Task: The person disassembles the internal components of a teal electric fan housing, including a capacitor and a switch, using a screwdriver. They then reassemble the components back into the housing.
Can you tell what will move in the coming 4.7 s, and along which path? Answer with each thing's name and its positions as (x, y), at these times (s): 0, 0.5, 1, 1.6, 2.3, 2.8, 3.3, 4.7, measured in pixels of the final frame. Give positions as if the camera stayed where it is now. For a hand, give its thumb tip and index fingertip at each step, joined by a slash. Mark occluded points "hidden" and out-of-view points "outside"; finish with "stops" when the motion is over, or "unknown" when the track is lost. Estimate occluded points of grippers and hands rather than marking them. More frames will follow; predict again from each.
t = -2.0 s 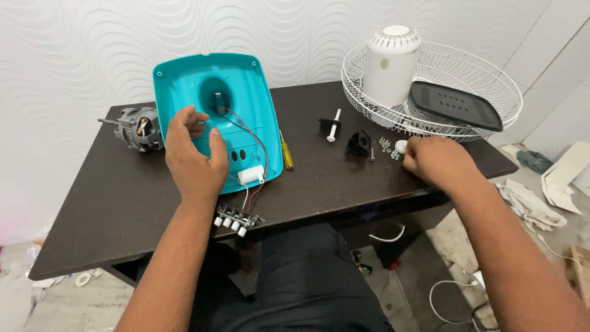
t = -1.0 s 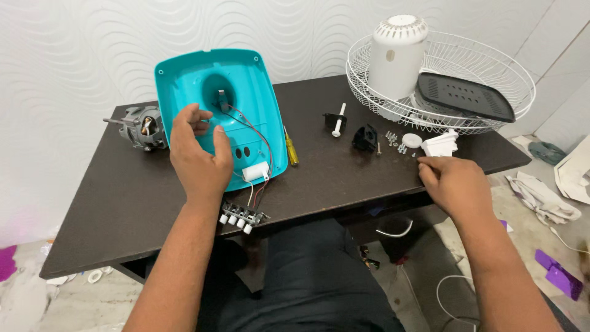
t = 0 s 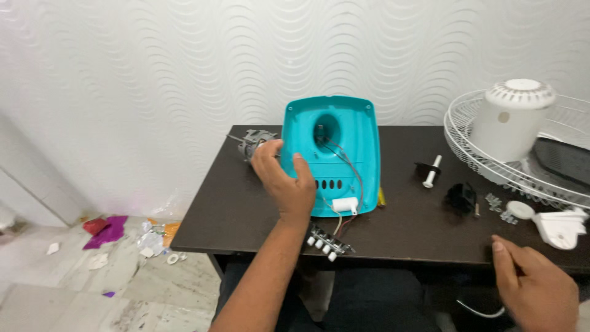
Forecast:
teal fan base housing: (331, 156) (331, 156) (333, 149) (337, 137) (336, 135) (336, 135) (336, 135) (359, 118)
four-button switch assembly: (327, 243) (327, 243) (326, 218) (349, 185) (394, 183) stops
grey fan motor: (257, 146) (257, 146) (261, 146) (258, 151) (257, 150) (261, 157) (263, 154) (268, 161)
yellow-handled screwdriver: (381, 196) (381, 196) (381, 196) hidden hidden (383, 186) (351, 186) (350, 174)
left hand: (297, 155)/(281, 141) (238, 137)/(215, 130) (277, 150)/(245, 130) (265, 157)/(245, 144) (267, 157)/(239, 134) (269, 162)/(246, 139) (277, 158)/(245, 138) (276, 155)/(263, 139)
right hand: (496, 249)/(497, 241) (338, 255)/(353, 200) (322, 232)/(330, 188) (352, 190)/(354, 172) (380, 187)/(378, 181) (381, 191)/(380, 180) (346, 192)/(342, 183) (349, 173)/(347, 162)

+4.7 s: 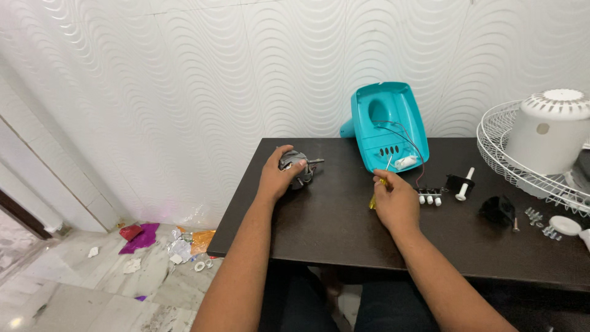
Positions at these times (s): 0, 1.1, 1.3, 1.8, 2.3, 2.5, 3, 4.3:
grey fan motor: (296, 170) (318, 178) (318, 183) stops
yellow-handled screwdriver: (380, 184) (353, 187) (352, 188) (352, 189) (350, 189) (346, 187) (346, 185) (336, 182)
left hand: (305, 164)/(292, 148) (324, 164)/(312, 159) (324, 168)/(312, 164) (321, 167)/(314, 165) (323, 167)/(317, 164) (323, 168)/(316, 165) (323, 169)/(315, 163) (317, 172)/(320, 165)
right hand: (379, 183)/(376, 172) (349, 188)/(348, 180) (349, 190)/(348, 182) (348, 190)/(347, 181) (348, 189)/(346, 179) (353, 188)/(344, 185) (348, 186)/(345, 182) (340, 190)/(339, 182)

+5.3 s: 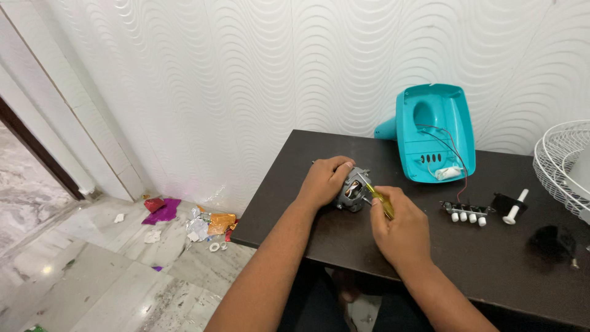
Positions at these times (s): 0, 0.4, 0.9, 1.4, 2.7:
yellow-handled screwdriver: (378, 196) (373, 207) (376, 210) (379, 207) (372, 207)
left hand: (347, 165)/(351, 164) (347, 167)/(348, 168) (349, 168)/(351, 172) (350, 166)/(350, 172) (352, 174)/(347, 179)
right hand: (377, 200)/(380, 188) (369, 210)/(369, 199) (371, 208)/(374, 201) (376, 202)/(378, 201) (376, 213)/(376, 203)

